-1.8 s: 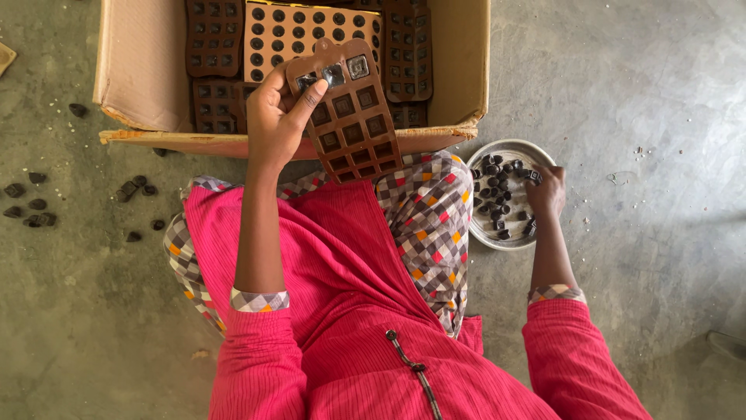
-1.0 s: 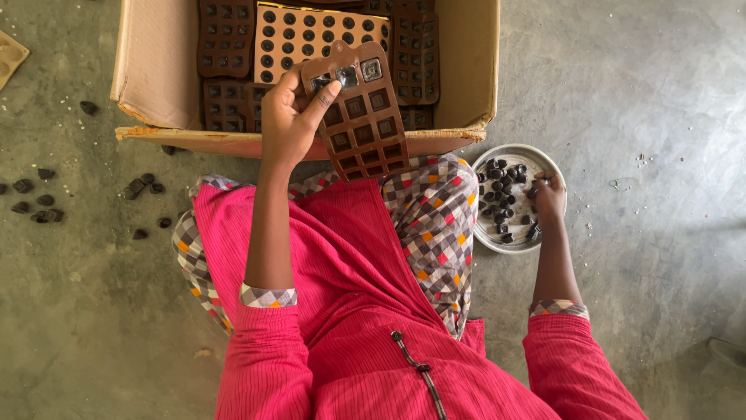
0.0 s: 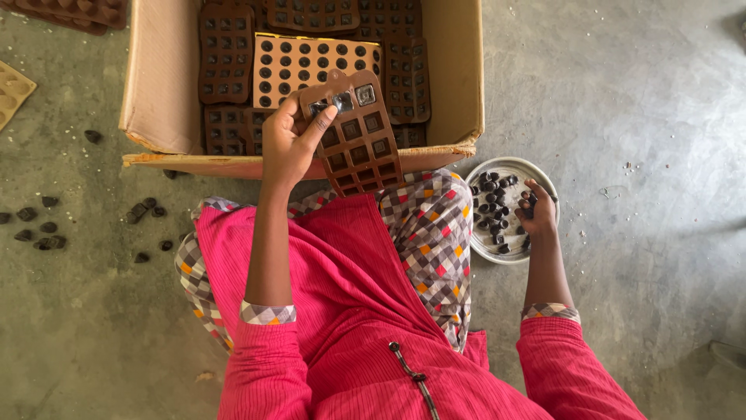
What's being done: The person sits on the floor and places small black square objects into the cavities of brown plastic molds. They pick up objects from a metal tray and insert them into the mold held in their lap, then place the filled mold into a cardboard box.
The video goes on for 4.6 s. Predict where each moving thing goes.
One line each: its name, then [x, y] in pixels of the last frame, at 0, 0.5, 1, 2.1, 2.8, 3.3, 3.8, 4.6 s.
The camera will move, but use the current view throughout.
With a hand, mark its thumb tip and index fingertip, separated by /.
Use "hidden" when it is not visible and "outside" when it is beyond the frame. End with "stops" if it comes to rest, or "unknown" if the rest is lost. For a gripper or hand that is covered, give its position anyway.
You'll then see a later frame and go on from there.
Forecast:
brown square-cavity mold: [352, 134] [353, 135] [358, 142] [358, 143] [404, 106] [381, 89] [380, 84] [386, 80]
left hand: [332, 108]/[327, 95] [331, 110]/[329, 97] [328, 108]/[337, 105] [324, 98]/[333, 83] [379, 69]/[376, 46] [354, 50]/[369, 53] [361, 58]/[359, 35] [365, 56]/[365, 53]
right hand: [532, 181]/[527, 183] [503, 186]/[508, 177] [495, 193]/[504, 188] [491, 201]/[504, 193] [532, 74]/[511, 67] [372, 77]/[376, 75] [367, 82]/[384, 76] [432, 48]/[416, 47]

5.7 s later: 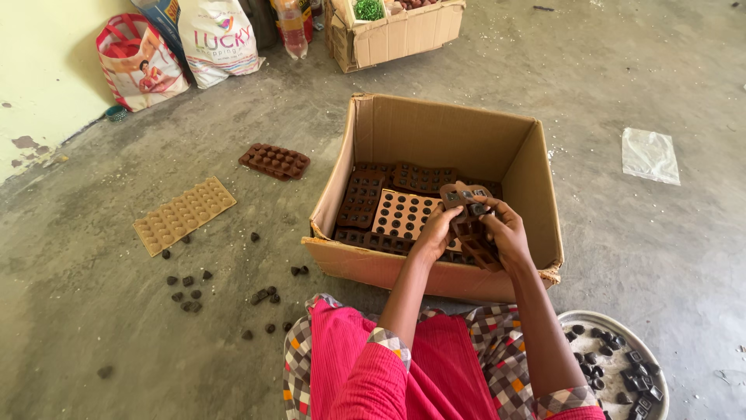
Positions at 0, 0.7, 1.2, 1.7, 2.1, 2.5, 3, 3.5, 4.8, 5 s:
brown square-cavity mold: [471, 224] [473, 227] [470, 230] [469, 227] [470, 226] [470, 225] [470, 222] [472, 230] [476, 246] [475, 247]
small black square piece: hidden [518, 235] [503, 209] [491, 210] [482, 212] hidden hidden hidden [497, 238] [496, 238]
left hand: [459, 207]/[465, 203] [473, 219]/[465, 207] [464, 216]/[463, 207] [462, 213]/[464, 209] [466, 215]/[467, 209] [463, 214]/[465, 208] [472, 219]/[470, 212] [466, 210]/[462, 205] [482, 236]/[478, 229] [481, 237]/[477, 230]
right hand: [481, 216]/[478, 200] [528, 215]/[524, 206] [513, 205]/[503, 202] [494, 209]/[491, 199] [485, 211]/[487, 206] [496, 204]/[485, 201] [480, 210]/[489, 210] [567, 268]/[579, 257] [620, 378]/[622, 357] [609, 379]/[618, 359]

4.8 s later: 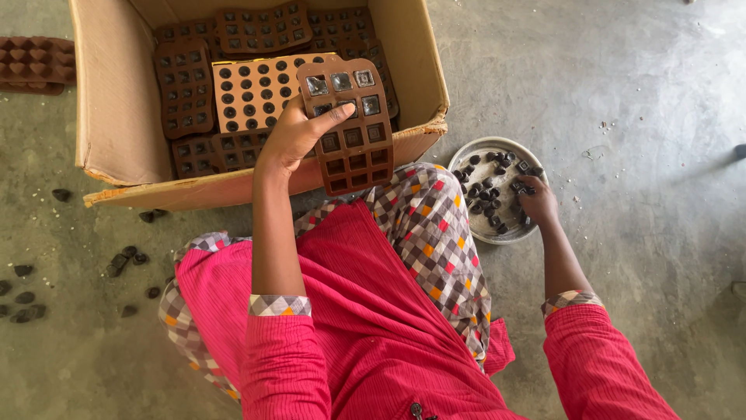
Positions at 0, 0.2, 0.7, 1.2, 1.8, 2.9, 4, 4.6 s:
brown square-cavity mold: [347, 124] [347, 125] [354, 127] [354, 130] [352, 131] [355, 133] [337, 112] [341, 110]
small black square piece: [371, 105] [370, 105] [372, 105] [372, 108] [372, 110] [374, 111] [352, 79] [355, 81]
small black square piece: hidden hidden hidden hidden hidden [531, 199] [368, 141] [364, 134]
left hand: [348, 111]/[345, 97] [348, 112]/[345, 98] [344, 106]/[345, 94] [343, 106]/[346, 97] [340, 105]/[345, 96] [343, 108]/[344, 96] [317, 83]/[322, 73] [320, 86]/[320, 68]
right hand: [520, 194]/[521, 174] [511, 197]/[518, 175] [511, 205]/[515, 185] [518, 208]/[517, 185] [511, 208]/[517, 197] [543, 186]/[533, 180] [337, 139]/[344, 128] [331, 134]/[344, 121]

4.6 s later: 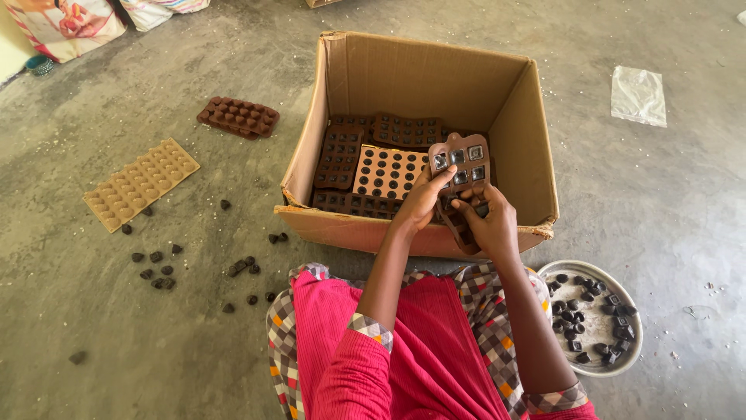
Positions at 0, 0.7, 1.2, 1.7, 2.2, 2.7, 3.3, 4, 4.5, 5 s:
small black square piece: [481, 209] [487, 205] hidden hidden hidden hidden hidden [529, 184] [500, 183] [493, 189]
left hand: [454, 169]/[451, 159] [463, 192]/[454, 162] [459, 188]/[444, 158] [460, 195]/[444, 158] [462, 182]/[456, 167] [463, 184]/[461, 175] [468, 194]/[459, 169] [462, 188]/[445, 157] [462, 184]/[441, 158] [461, 185]/[457, 170]
right hand: [456, 203]/[467, 196] [469, 196]/[473, 184] [517, 185]/[526, 168] [498, 186]/[497, 170] [482, 192]/[489, 188] [482, 199]/[487, 194] [510, 205]/[495, 196] [522, 187]/[539, 157] [501, 191]/[505, 180] [492, 197]/[502, 196]

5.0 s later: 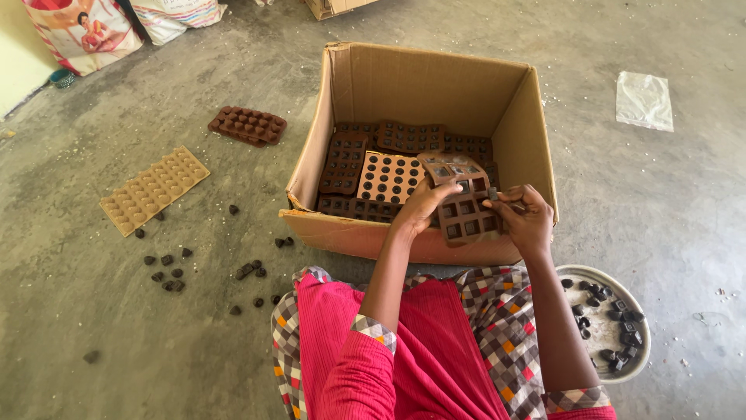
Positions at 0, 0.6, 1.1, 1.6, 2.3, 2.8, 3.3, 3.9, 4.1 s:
right hand: [490, 201]/[500, 201] [489, 200]/[492, 192] [495, 191]/[503, 194] [496, 190]/[506, 182] [608, 216]/[614, 206] [638, 319]/[636, 305] [622, 319]/[609, 293] [631, 325]/[609, 300] [624, 323]/[612, 294]

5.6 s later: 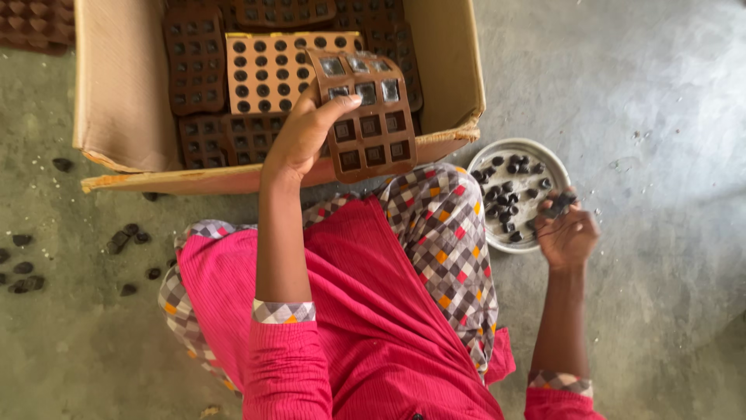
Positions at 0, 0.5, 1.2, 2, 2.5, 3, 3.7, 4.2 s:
brown square-cavity mold: [365, 113] [372, 108] [367, 119] [378, 117] [384, 122] [385, 119] [387, 116] [387, 113]
small black square piece: [390, 90] [398, 87] [398, 97] [406, 85] [413, 93] [415, 92] [417, 87] [411, 88]
handful of black square pieces: [559, 205] [491, 177] [387, 144] [408, 133] [434, 146] hidden hidden [450, 155]
left hand: [357, 104]/[353, 81] [340, 77]/[353, 62] [343, 76]/[379, 77] [368, 108]/[372, 69] [362, 102]/[386, 87] [369, 113]/[379, 80] [374, 112]/[381, 89] [390, 131]/[385, 74]
right hand: [573, 208]/[569, 194] [492, 175]/[488, 147] [353, 135]/[369, 136] [405, 139]/[396, 115] [404, 145]/[410, 121] [388, 147]/[396, 144] [416, 156]/[399, 136] [434, 167]/[433, 129]

